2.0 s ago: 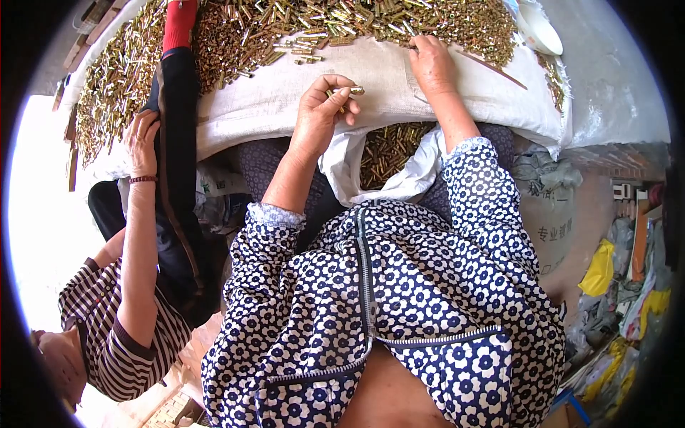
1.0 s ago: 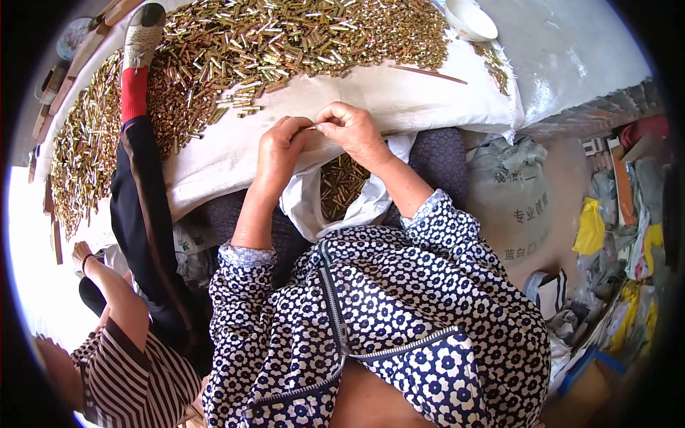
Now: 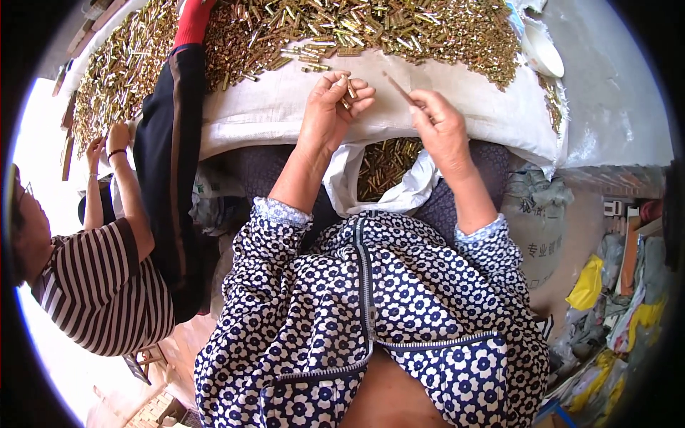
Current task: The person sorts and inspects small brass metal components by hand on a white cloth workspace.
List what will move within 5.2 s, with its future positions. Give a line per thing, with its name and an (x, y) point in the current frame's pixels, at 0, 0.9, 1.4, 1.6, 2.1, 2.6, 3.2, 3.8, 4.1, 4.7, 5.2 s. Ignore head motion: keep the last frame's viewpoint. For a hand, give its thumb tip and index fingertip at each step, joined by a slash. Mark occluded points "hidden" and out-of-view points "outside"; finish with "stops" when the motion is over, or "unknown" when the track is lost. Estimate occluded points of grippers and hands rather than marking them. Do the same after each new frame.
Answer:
thin brown stick: (412, 102) (376, 120) (378, 117) (379, 118) (385, 133) (382, 128) (425, 102) (464, 81) stops
brass sleeve bolt: (349, 90) (351, 90) (364, 84) (365, 84) (366, 81) (360, 80) (352, 79) (370, 99) (373, 105) stops
left hand: (344, 78)/(351, 72) (350, 82)/(356, 74) (367, 81)/(371, 73) (367, 81)/(371, 72) (367, 79)/(370, 72) (358, 74)/(365, 68) (353, 76)/(356, 67) (378, 105)/(375, 87) (380, 111)/(378, 93) (379, 109)/(378, 107) (377, 107)/(376, 107)
right hand: (421, 108)/(416, 95) (381, 128)/(374, 111) (380, 117)/(371, 107) (378, 112)/(370, 103) (379, 109)/(371, 105) (377, 112)/(368, 99) (409, 115)/(404, 106) (389, 100)/(385, 89) (388, 108)/(381, 99) stops

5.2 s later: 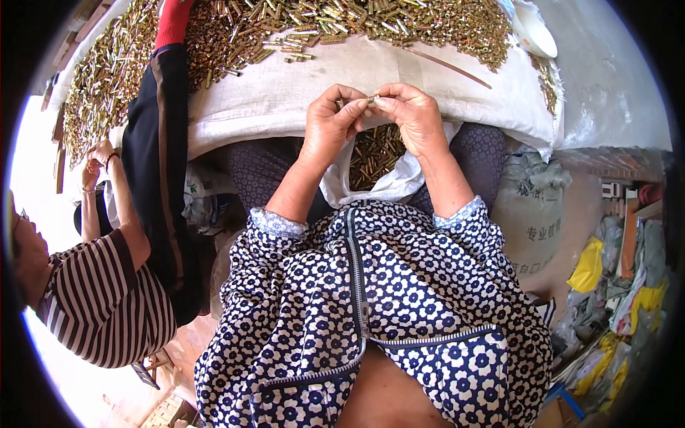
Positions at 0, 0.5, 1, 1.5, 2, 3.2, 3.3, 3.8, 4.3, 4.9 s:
thin brown stick: (454, 67) (454, 67) (454, 67) (454, 67) (454, 67) (454, 67) (454, 67) (433, 65) (345, 110) (343, 110)
brass sleeve bolt: (363, 102) (361, 102) (359, 105) (357, 104) (356, 101) (358, 103) (354, 92) (322, 81) (314, 82) (310, 81)
left hand: (366, 102)/(365, 101) (362, 100)/(361, 103) (356, 101)/(357, 104) (351, 95)/(351, 101) (345, 90)/(346, 100) (358, 105)/(358, 106) (353, 93)/(357, 96) (316, 76)/(324, 71) (303, 76)/(311, 69) (311, 75)/(311, 65)
right hand: (382, 100)/(375, 94) (380, 101)/(374, 96) (381, 103)/(372, 99) (378, 102)/(371, 99) (371, 102)/(361, 95) (385, 97)/(379, 90) (431, 73)/(433, 60) (441, 78)/(436, 68) (361, 120)/(353, 107) (358, 123)/(350, 110)

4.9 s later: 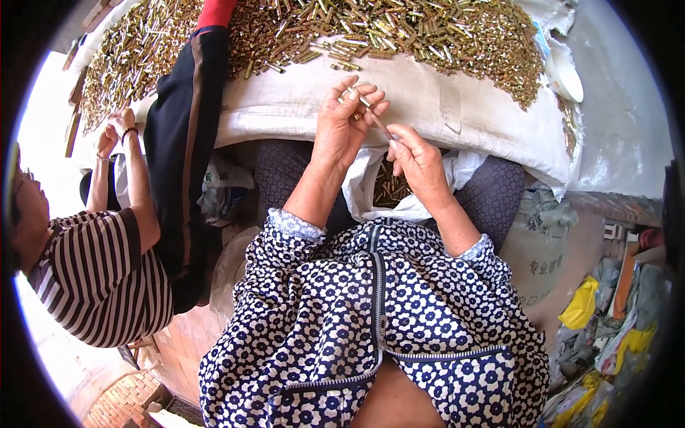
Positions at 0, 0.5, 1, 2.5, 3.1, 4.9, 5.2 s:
thin brown stick: (389, 134) (389, 130) (386, 128) (377, 107) hidden (483, 91) (483, 91)
brass sleeve bolt: (352, 95) (350, 94) (351, 93) (355, 80) (356, 77) (398, 108) (397, 110)
left hand: (355, 90)/(355, 78) (354, 90)/(354, 77) (353, 88)/(350, 73) (361, 78)/(363, 67) (358, 73)/(361, 64) (398, 112)/(397, 109) (395, 113)/(395, 109)
right hand: (392, 143)/(386, 130) (393, 141)/(387, 127) (394, 142)/(389, 127) (374, 104)/(367, 98) (449, 101)/(452, 92) (414, 110)/(411, 105) (416, 111)/(410, 108)

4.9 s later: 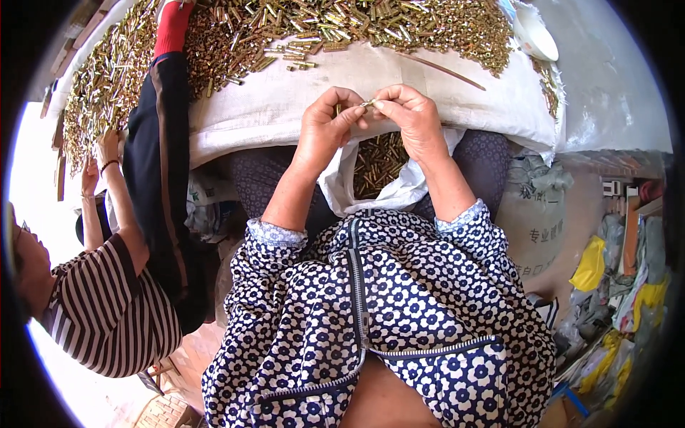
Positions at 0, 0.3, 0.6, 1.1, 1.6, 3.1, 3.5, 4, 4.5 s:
thin brown stick: (445, 70) (445, 70) (445, 70) (445, 70) (445, 70) (445, 70) (448, 71) (502, 87) (504, 86)
brass sleeve bolt: (362, 105) (361, 107) (363, 111) (365, 113) (364, 116) (378, 134) hidden hidden hidden
left hand: (362, 109)/(361, 106) (359, 110)/(358, 107) (361, 115)/(359, 111) (365, 118)/(361, 116) (367, 120)/(362, 119) (380, 139)/(378, 136) (364, 140)/(365, 135) (300, 76)/(300, 68) (311, 65)/(313, 54)
right hand: (378, 103)/(375, 99) (380, 104)/(374, 103) (383, 107)/(377, 105) (384, 111)/(377, 109) (379, 115)/(374, 111) (394, 114)/(392, 111) (427, 73)/(427, 57) (495, 80)/(490, 71) (413, 60)/(409, 49)

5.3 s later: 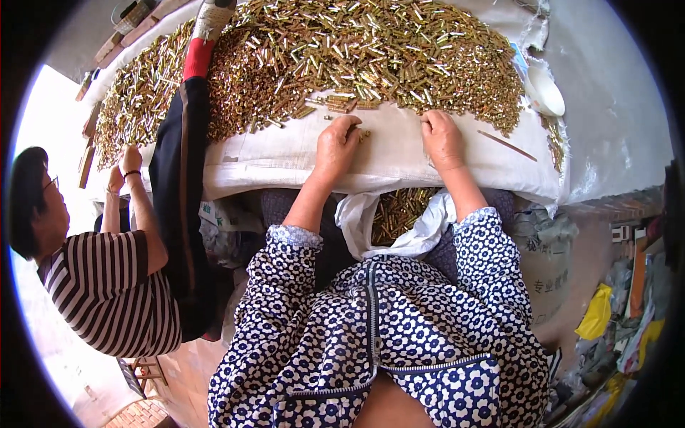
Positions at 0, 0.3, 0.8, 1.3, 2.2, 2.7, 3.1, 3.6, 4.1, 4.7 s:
brass sleeve bolt: (356, 132) (358, 133) (366, 137) (371, 144) (377, 148) (399, 156) hidden hidden hidden hidden
small brass nut: (367, 134) (367, 134) (367, 134) (367, 134) (367, 134) (367, 134) (367, 134) (377, 139) (387, 144) (384, 148)
left hand: (359, 131)/(358, 123) (356, 128)/(357, 123) (355, 133)/(356, 130) (358, 139)/(360, 136) (367, 142)/(368, 140) (392, 159)/(395, 155) (363, 130)/(368, 128) (359, 112)/(363, 106) (367, 142)/(366, 140) (372, 152)/(369, 147)
right hand: (427, 124)/(428, 122) (424, 126)/(425, 125) (388, 146)/(386, 137) (386, 148)/(384, 141) (389, 154)/(386, 148) (403, 160)/(400, 152) (388, 142)/(383, 127) (392, 140)/(389, 135) (390, 146)/(391, 139) (391, 150)/(387, 145)

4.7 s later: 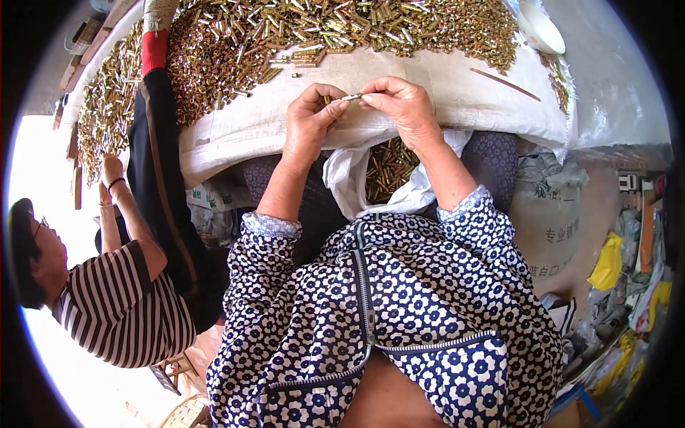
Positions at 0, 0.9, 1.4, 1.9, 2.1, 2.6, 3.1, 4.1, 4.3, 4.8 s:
small brass nut: hidden hidden hidden hidden hidden hidden hidden hidden (399, 61) (360, 87)
left hand: (346, 103)/(342, 97) (372, 108)/(374, 104) (301, 66)/(304, 64) (329, 78)/(333, 77) (332, 86)/(336, 85) (333, 88)/(337, 88) (371, 101)/(371, 100) (316, 57)/(313, 52) (322, 72)/(321, 68) (343, 100)/(341, 98)
right hand: (366, 98)/(362, 92) (408, 66)/(408, 54) (409, 62)/(405, 55) (365, 90)/(361, 85) (364, 98)/(360, 93) (365, 99)/(361, 93) (391, 93)/(385, 83) (409, 60)/(409, 54) (405, 64)/(403, 58) (366, 91)/(363, 86)

